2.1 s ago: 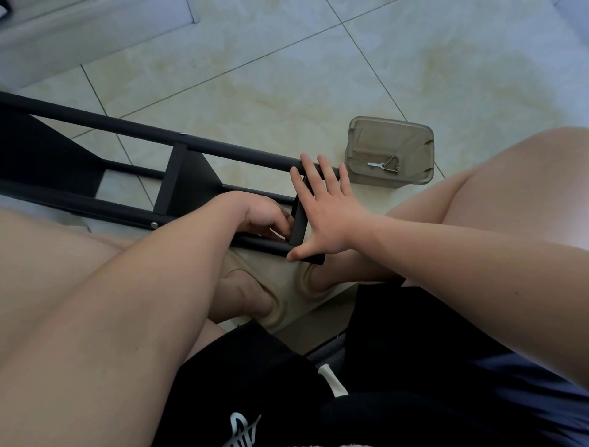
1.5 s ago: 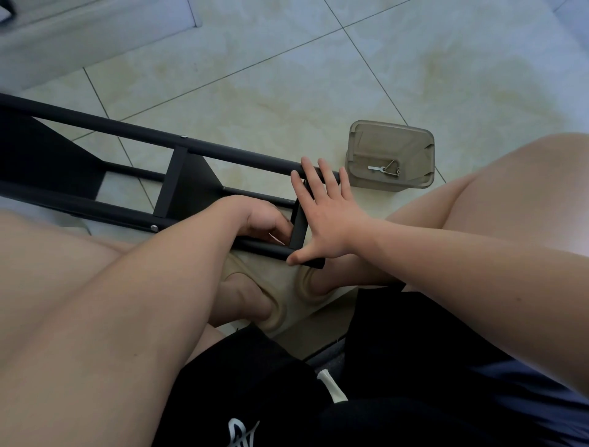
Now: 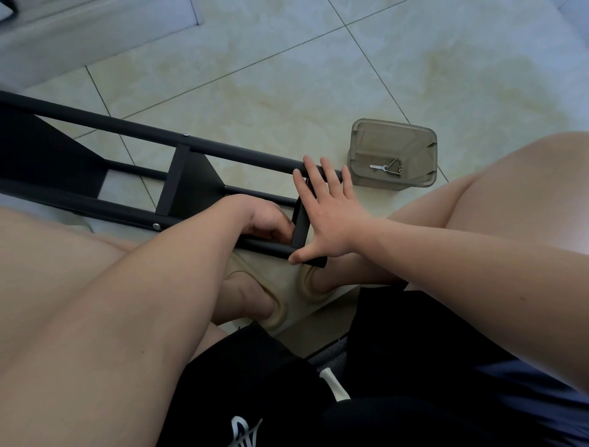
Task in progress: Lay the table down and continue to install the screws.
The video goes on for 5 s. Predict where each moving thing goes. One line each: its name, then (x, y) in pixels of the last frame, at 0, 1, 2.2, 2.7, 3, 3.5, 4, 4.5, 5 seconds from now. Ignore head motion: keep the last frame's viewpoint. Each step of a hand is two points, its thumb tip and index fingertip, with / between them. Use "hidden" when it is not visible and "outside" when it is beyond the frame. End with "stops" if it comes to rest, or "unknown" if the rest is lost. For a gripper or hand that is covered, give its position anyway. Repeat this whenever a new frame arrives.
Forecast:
black three-tier table: (173, 182) (171, 180) (161, 118) (152, 97) (145, 97) (176, 131) (191, 146) (196, 140) (200, 118)
left hand: (290, 243)/(297, 245) (273, 232)/(273, 237) (241, 102)/(230, 107) (170, 90)/(170, 59) (165, 85)/(148, 39) (175, 66)/(174, 50) (180, 68)/(178, 66) (211, 64)/(200, 47) (361, 106)/(360, 77)
right hand: (286, 258)/(299, 168) (288, 255)/(300, 163) (290, 142)/(272, 75) (276, 68)/(253, 25) (280, 54)/(252, 26) (286, 30)/(274, 3) (250, 53)/(252, 18) (256, 59)/(260, 30) (378, 108)/(381, 80)

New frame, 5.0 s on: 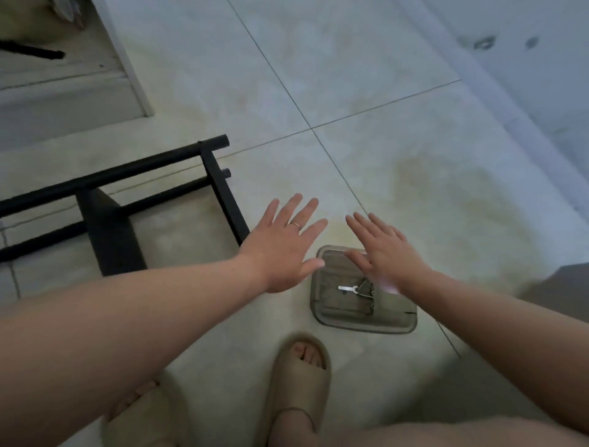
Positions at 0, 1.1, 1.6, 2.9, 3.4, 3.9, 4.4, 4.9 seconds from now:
silver screw: hidden hidden (357, 248) (266, 273) (265, 269) (263, 273) hidden hidden
left hand: (325, 258)/(324, 215) (332, 315)/(328, 306) (311, 267)/(308, 257) (254, 244)/(250, 265) (255, 241)/(251, 263) (257, 246)/(252, 266) (256, 245)/(252, 266) (251, 245)/(240, 259)
right hand: (346, 249)/(349, 213) (370, 291)/(367, 286) (357, 257)/(359, 251) (273, 285)/(271, 279) (272, 280)/(271, 276) (267, 281)/(266, 279) (262, 275)/(266, 274) (256, 264)/(278, 260)

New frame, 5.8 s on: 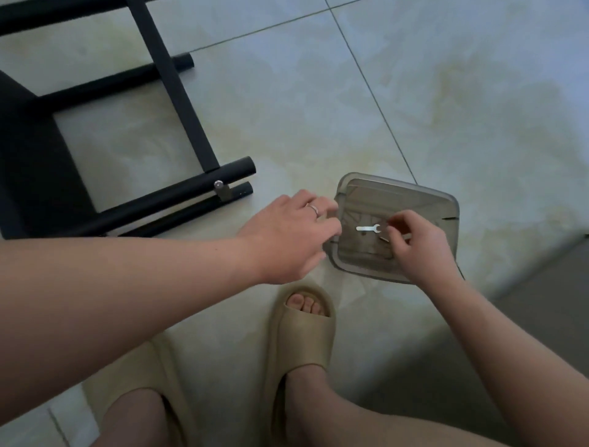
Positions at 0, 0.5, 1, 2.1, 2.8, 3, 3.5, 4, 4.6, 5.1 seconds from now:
black three-tier table: (60, 147) (60, 147) (60, 147) (60, 147) (76, 165) (92, 185) (88, 184) (89, 181) (93, 180) (101, 149)
left hand: (324, 247)/(337, 226) (330, 256)/(328, 253) (336, 267)/(333, 255) (177, 160)/(197, 137) (202, 177)/(206, 178) (216, 213)/(224, 213) (223, 209)/(227, 212) (224, 220)/(235, 211) (226, 215)/(225, 215) (227, 208)/(233, 204)
right hand: (388, 229)/(385, 226) (407, 243)/(403, 243) (392, 245)/(390, 241) (243, 165)/(233, 136) (206, 204)/(178, 111) (223, 243)/(189, 148) (218, 239)/(191, 145) (219, 238)/(197, 142) (218, 237)/(196, 143) (220, 228)/(211, 134)

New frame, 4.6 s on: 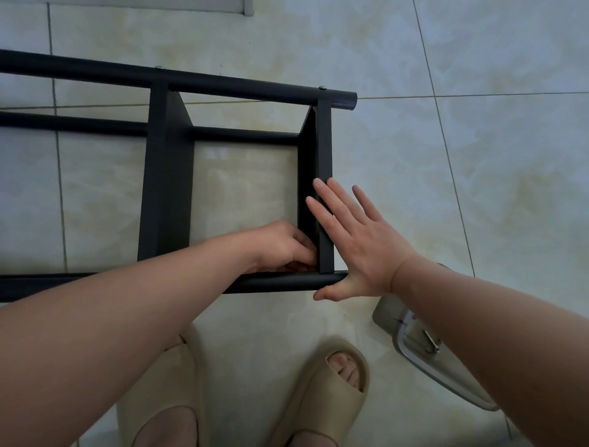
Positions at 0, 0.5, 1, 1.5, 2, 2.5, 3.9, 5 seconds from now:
black three-tier table: (168, 173) (185, 149) (178, 157) stops
left hand: (311, 264)/(314, 266) (316, 259)/(322, 257) (318, 263)/(327, 266) stops
right hand: (308, 289)/(313, 195) (311, 280)/(327, 191) (311, 284)/(321, 194) stops

